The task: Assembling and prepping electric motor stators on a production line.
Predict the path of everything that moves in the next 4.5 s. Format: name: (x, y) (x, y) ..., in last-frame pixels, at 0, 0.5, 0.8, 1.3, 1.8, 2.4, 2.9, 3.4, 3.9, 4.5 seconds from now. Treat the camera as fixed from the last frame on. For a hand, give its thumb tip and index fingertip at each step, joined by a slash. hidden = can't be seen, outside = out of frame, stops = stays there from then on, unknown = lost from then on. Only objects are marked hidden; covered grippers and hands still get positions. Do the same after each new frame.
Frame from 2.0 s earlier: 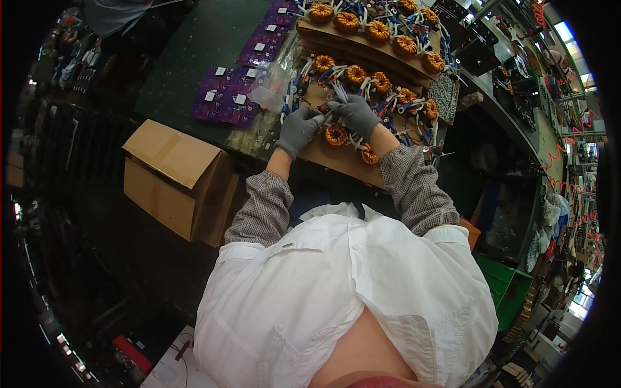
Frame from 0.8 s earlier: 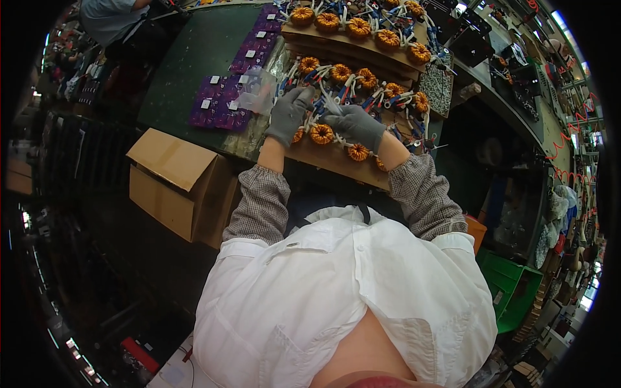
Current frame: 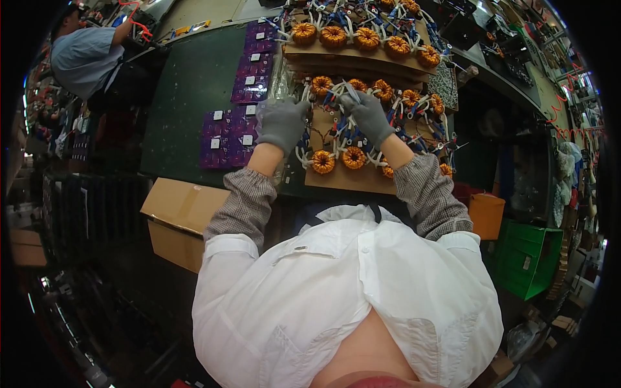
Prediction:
bunch of thin translucent white sleeves: (352, 94) (347, 90) (365, 94) (356, 94) (342, 87) (351, 83) (354, 83) (352, 81) (353, 82) (348, 83)
left hand: (303, 112)/(306, 105) (320, 98)/(326, 91) (324, 96)/(333, 86) (332, 98)/(332, 84) (327, 95)/(328, 80) (325, 90)/(325, 93) (321, 95)/(323, 93) (324, 91)/(324, 89) (323, 89)/(324, 89) (331, 92)/(327, 76)
right hand: (342, 97)/(340, 102) (342, 97)/(346, 94) (356, 90)/(354, 95) (346, 95)/(351, 98) (333, 91)/(339, 91) stops

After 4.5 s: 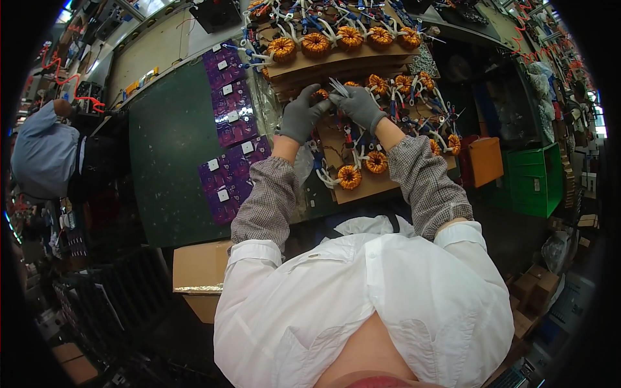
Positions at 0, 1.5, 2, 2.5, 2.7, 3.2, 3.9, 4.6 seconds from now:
bunch of thin translucent white sleeves: (340, 88) (395, 103) (381, 88) (369, 83) (365, 83) (363, 81) (367, 80) (379, 78)
left hand: (328, 104)/(316, 88) (349, 101)/(357, 87) (356, 103)/(355, 85) (356, 101)/(352, 85) (357, 100)/(352, 84) (352, 97)/(350, 82) (348, 96)/(348, 94) (349, 95)/(348, 94)
right hand: (331, 97)/(332, 98) (383, 107)/(381, 110) (367, 97)/(370, 98) (363, 94)/(368, 96) (360, 93)/(365, 95) (362, 92)/(364, 92) (357, 85)/(360, 93) (362, 87)/(360, 87)

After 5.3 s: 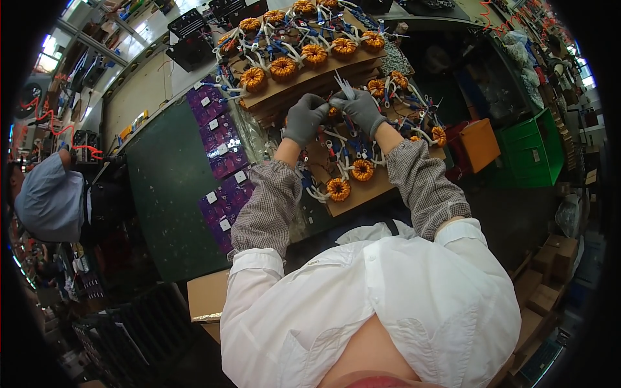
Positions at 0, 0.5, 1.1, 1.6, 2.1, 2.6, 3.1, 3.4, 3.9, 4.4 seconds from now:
bunch of thin translucent white sleeves: (345, 87) (360, 92) (397, 111) (407, 103) (399, 92) (401, 96) (380, 95) (367, 92) (367, 90) (366, 87)
left hand: (327, 107)/(323, 102) (335, 125)/(331, 113) (353, 123)/(365, 115) (349, 106)/(356, 92) (354, 110)/(361, 94) (357, 110)/(359, 97) (358, 105)/(354, 95) (352, 103)/(350, 88) (349, 101)/(348, 91) (353, 108)/(353, 109)
right hand: (333, 100)/(333, 98) (348, 98)/(348, 106) (386, 115)/(385, 117) (392, 105)/(391, 106) (384, 96)/(385, 97) (386, 101)/(389, 108) (370, 101)/(372, 102) (360, 101)/(363, 99) (358, 97)/(361, 96) (352, 95)/(358, 97)

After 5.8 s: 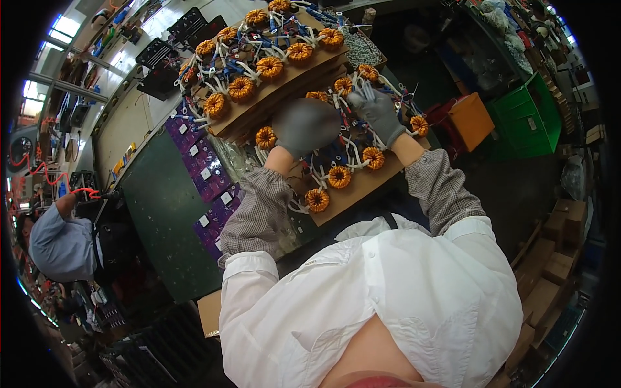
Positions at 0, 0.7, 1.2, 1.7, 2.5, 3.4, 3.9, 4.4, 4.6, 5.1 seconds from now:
bunch of thin translucent white sleeves: (365, 90) (385, 87) (366, 84) (381, 84) (372, 80) (370, 76) (376, 75) (365, 76) stops
left hand: (333, 126)/(330, 109) (342, 116)/(361, 110) (344, 96)/(344, 80) (352, 99)/(344, 88) (352, 96)/(341, 83) (352, 94)/(341, 82) (353, 94)/(341, 82) (352, 94)/(342, 81) (347, 94)/(343, 81) (351, 94)/(348, 97)
right hand: (349, 100)/(349, 100) (376, 90)/(376, 89) (357, 91)/(356, 90) (367, 93)/(369, 92) (362, 91)/(366, 94) (355, 84)/(359, 88) (361, 84)/(365, 89) (354, 87)/(358, 90) stops

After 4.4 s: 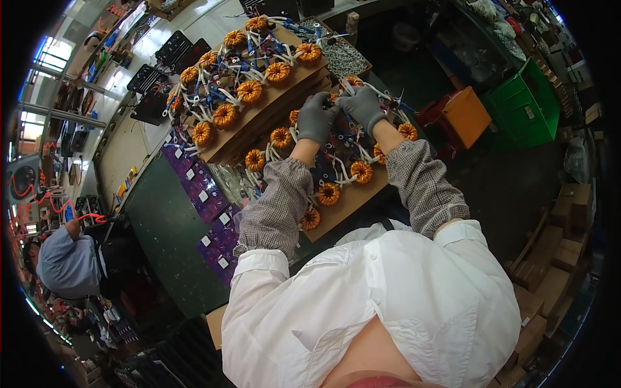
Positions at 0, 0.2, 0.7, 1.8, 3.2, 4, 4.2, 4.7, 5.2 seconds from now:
bunch of thin translucent white sleeves: (347, 87) (344, 90) (346, 91) (355, 90) (403, 106) (371, 90) (382, 90) (381, 87) (376, 85)
left hand: (336, 108)/(326, 95) (331, 108)/(327, 95) (334, 109)/(332, 112) (337, 107)/(330, 95) (351, 104)/(357, 97) (365, 104)/(362, 92) stops
right hand: (337, 101)/(342, 103) (335, 102)/(342, 102) (333, 99)/(339, 101) (337, 102)/(337, 100) (392, 109)/(391, 111) (366, 97)/(367, 98) (372, 98)/(375, 100) stops

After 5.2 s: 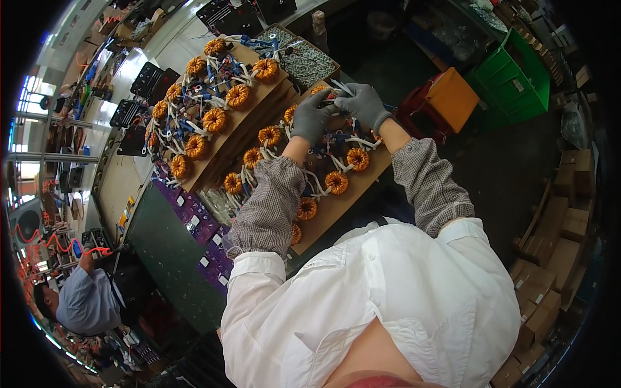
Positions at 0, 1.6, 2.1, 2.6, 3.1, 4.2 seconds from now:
bunch of thin translucent white sleeves: (343, 87) (341, 86) (347, 83) (345, 84) (358, 106) (402, 117)
left hand: (335, 105)/(329, 92) (323, 105)/(325, 101) (327, 105)/(326, 102) (329, 100)/(324, 97) (348, 128)/(337, 108) (276, 149)/(263, 137)
right hand: (338, 100)/(341, 100) (331, 93)/(330, 92) (337, 91)/(335, 92) (333, 91)/(332, 90) (351, 113)/(348, 110) (395, 121)/(394, 123)

